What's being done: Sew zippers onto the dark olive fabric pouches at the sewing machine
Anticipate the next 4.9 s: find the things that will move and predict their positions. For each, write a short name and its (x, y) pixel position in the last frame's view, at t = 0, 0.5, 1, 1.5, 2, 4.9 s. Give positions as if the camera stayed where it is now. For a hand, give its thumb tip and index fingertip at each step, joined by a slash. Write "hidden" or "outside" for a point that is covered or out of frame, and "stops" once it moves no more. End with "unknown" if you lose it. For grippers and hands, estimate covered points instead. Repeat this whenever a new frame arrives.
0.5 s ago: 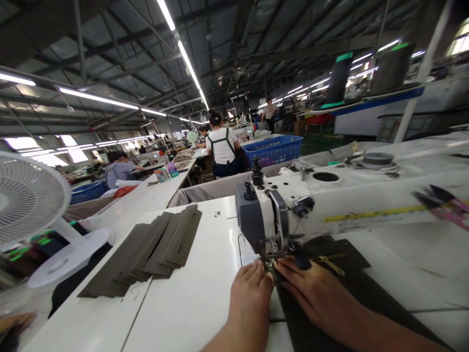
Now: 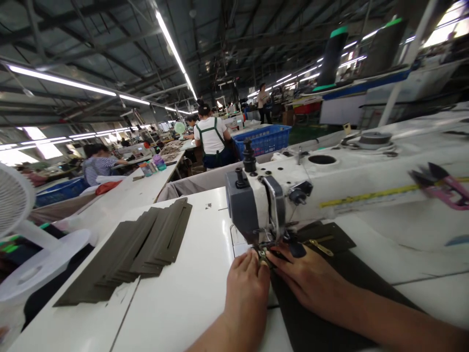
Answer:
dark olive zippered pouch with slotted trim: (326, 288) (322, 283) (321, 282) (326, 280) (341, 295) hidden
left hand: (264, 265)/(268, 267) (261, 260)/(265, 264) (262, 257)/(263, 262) (263, 262)/(265, 259) (258, 289)/(258, 265) unknown
right hand: (280, 266)/(263, 259) (276, 261)/(260, 255) (276, 258)/(260, 253) (279, 260)/(261, 253) (284, 293)/(286, 258) unknown

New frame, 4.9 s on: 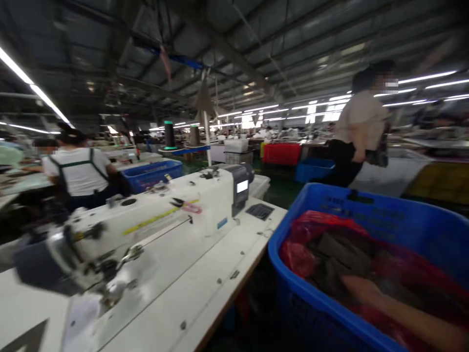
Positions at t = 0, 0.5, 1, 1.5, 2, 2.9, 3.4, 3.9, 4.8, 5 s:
dark olive fabric pouch with gold zipper: (343, 259) (355, 252) (194, 340) outside outside (175, 318) (189, 316) (187, 315) (175, 331) (174, 332)

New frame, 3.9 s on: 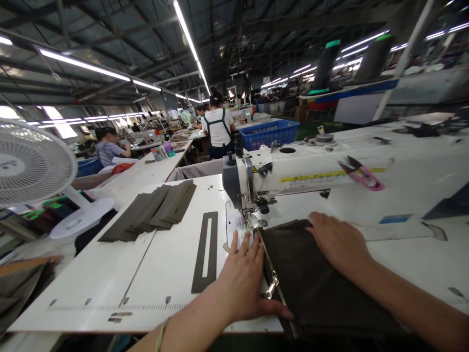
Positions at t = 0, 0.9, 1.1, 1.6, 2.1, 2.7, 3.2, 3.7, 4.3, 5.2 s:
dark olive fabric pouch with gold zipper: (319, 276) (308, 280) (308, 280) (292, 263) (296, 272) (289, 248) (294, 243) (296, 249) (289, 245) (284, 232)
olive rectangular strip with long slot: (207, 250) (213, 281) (212, 281) (216, 274) (263, 274) (253, 255) (250, 242) (253, 248) (258, 250) (257, 239)
left hand: (297, 320)/(267, 242) outside/(217, 282) (209, 342)/(216, 279) (204, 251)/(218, 246) (251, 256)/(259, 249) (243, 255)/(247, 253) unknown
right hand: (312, 223)/(310, 222) (279, 283)/(268, 295) (285, 276)/(278, 295) (265, 258)/(251, 242) (268, 259)/(250, 242) (264, 247)/(248, 230) (255, 244)/(249, 230) (262, 250)/(252, 230) (266, 255)/(248, 236) (265, 246)/(248, 226)

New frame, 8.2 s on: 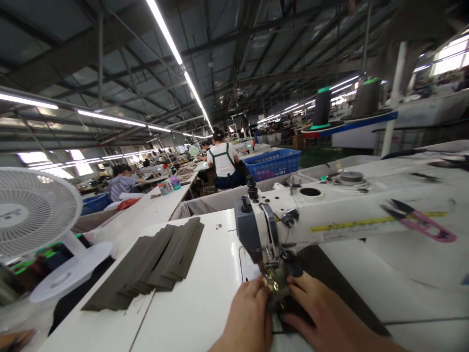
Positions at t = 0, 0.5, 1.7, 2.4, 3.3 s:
dark olive fabric pouch with gold zipper: (319, 288) (309, 288) (319, 291) (308, 272) (302, 269)
olive rectangular strip with long slot: (275, 279) (279, 287) (281, 293) (276, 278) (274, 277)
left hand: (269, 307)/(278, 291) (279, 310)/(285, 307) (281, 319)/(294, 323) (273, 289)/(274, 290) (272, 287)/(270, 287)

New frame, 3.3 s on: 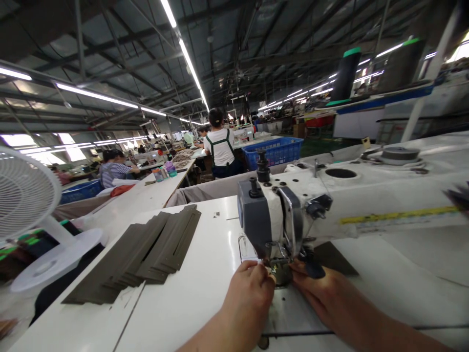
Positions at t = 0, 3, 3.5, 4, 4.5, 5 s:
dark olive fabric pouch with gold zipper: (311, 264) (365, 338) (366, 338) (360, 321) (357, 320) (355, 315)
olive rectangular strip with long slot: (278, 272) (330, 279) (332, 272) (338, 265) (334, 261) (331, 257)
left hand: (276, 282)/(274, 283) (270, 294)/(274, 284) (266, 277)/(271, 280) (275, 291)/(278, 291) (279, 285)/(278, 287) (271, 280)/(275, 285)
right hand: (300, 280)/(280, 279) (320, 254)/(321, 257) (298, 297)/(293, 296) (299, 294)/(283, 281) (296, 287)/(277, 275) (294, 283)/(273, 271)

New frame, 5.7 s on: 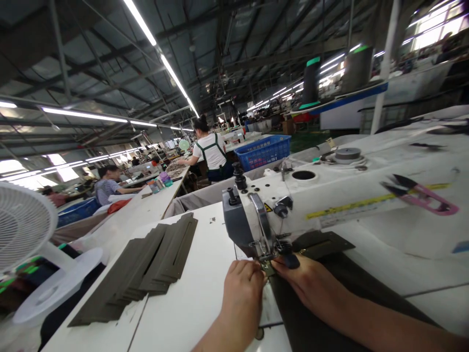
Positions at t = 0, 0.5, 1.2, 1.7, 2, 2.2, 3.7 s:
dark olive fabric pouch with gold zipper: (333, 293) (329, 292) outside outside (341, 321) (345, 350) (341, 344)
olive rectangular strip with long slot: (311, 247) (312, 250) (316, 269) (321, 286) (324, 300) (289, 343) (296, 331)
left hand: (264, 273)/(266, 278) (262, 275)/(265, 279) (277, 323)/(282, 311) (278, 294)/(275, 293) (260, 289)/(263, 298) (272, 345)/outside (276, 300)/(284, 293)
right hand: (284, 268)/(270, 275) (288, 267)/(279, 266) (318, 326)/outside (317, 350)/(306, 346) unknown

